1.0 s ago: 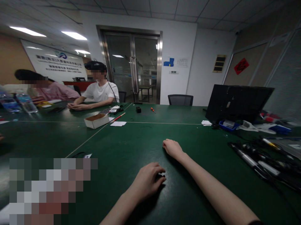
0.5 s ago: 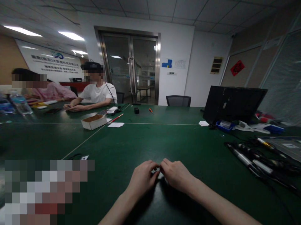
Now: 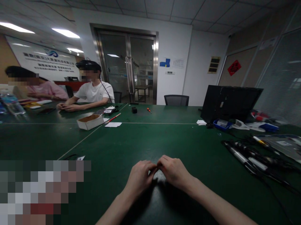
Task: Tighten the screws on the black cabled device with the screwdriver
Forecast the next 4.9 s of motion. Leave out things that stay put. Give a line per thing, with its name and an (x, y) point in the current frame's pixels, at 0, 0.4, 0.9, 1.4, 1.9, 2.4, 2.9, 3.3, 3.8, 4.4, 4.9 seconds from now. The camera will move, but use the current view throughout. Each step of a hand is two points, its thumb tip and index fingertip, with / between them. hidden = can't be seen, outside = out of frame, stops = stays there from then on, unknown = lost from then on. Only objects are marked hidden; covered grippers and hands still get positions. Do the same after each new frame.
right hand: (159, 167)/(158, 168) (167, 173)/(164, 174) (239, 154)/(236, 156) (247, 158)/(243, 159) stops

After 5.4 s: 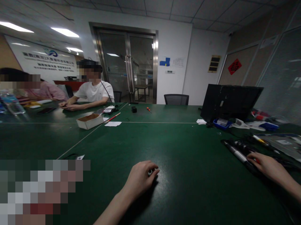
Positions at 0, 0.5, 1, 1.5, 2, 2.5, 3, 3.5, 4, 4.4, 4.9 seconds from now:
black and silver cabled device: (242, 157) (242, 157) (242, 157) (242, 157) (242, 157) (242, 157) (240, 158) (192, 165) (156, 178) (152, 177) (152, 177)
red and black handled screwdriver: (257, 161) (255, 159) (253, 158) (256, 158) (255, 158) (255, 159) hidden hidden hidden (177, 173) (179, 165)
left hand: (158, 170)/(159, 171) (158, 170)/(159, 172) (158, 170)/(159, 172) (157, 171)/(159, 172) (158, 171)/(158, 172) (158, 170)/(159, 172) (158, 171)/(159, 172) (159, 172)/(161, 170) (157, 189)/(163, 170) (150, 184)/(155, 170) (155, 182)/(159, 175)
right hand: (251, 158)/(246, 159) (248, 157)/(243, 159) (248, 158)/(242, 158) (248, 157)/(245, 159) (248, 156)/(246, 160) (247, 159)/(246, 161) (236, 157)/(241, 162) (194, 169)/(194, 166) (160, 187)/(159, 174) (173, 183)/(168, 173) (177, 173)/(169, 163)

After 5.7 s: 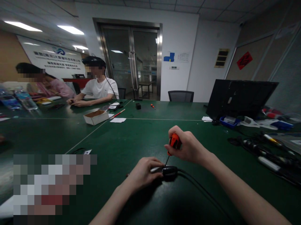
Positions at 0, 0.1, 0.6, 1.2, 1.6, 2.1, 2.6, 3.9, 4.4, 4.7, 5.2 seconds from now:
red and black handled screwdriver: (173, 144) (172, 145) (169, 146) (166, 150) (165, 150) (166, 151) (168, 151) stops
right hand: (166, 147)/(170, 140) (166, 148)/(169, 141) (163, 150)/(166, 144) (158, 158)/(158, 147) (162, 156)/(159, 148) (164, 156)/(159, 149) (166, 157)/(161, 150) (166, 157)/(162, 150) (167, 156)/(164, 150) (163, 155)/(165, 149) (168, 154)/(163, 149)

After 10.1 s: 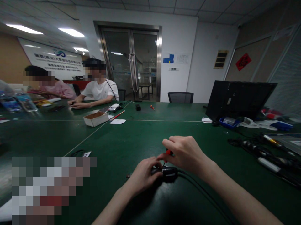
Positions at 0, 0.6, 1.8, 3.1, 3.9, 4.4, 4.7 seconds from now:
right hand: (159, 153)/(166, 150) (161, 154)/(166, 149) (167, 157)/(164, 150) (168, 155)/(163, 148) (161, 155)/(165, 148) (161, 155)/(166, 149) (166, 157)/(162, 149)

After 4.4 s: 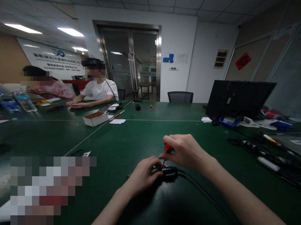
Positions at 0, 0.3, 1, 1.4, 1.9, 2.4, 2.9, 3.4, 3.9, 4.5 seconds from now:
red and black handled screwdriver: (167, 149) (166, 150) (167, 148) (167, 149) (168, 147) (165, 152) (163, 145) (160, 154) (163, 150) (162, 152)
right hand: (161, 154)/(166, 149) (165, 156)/(162, 149) (166, 153)/(161, 145) (159, 154)/(164, 148) (165, 153)/(162, 144) (152, 157)/(162, 151) (161, 150)/(155, 142) (157, 154)/(155, 153) (164, 140)/(161, 146) (163, 144)/(161, 149)

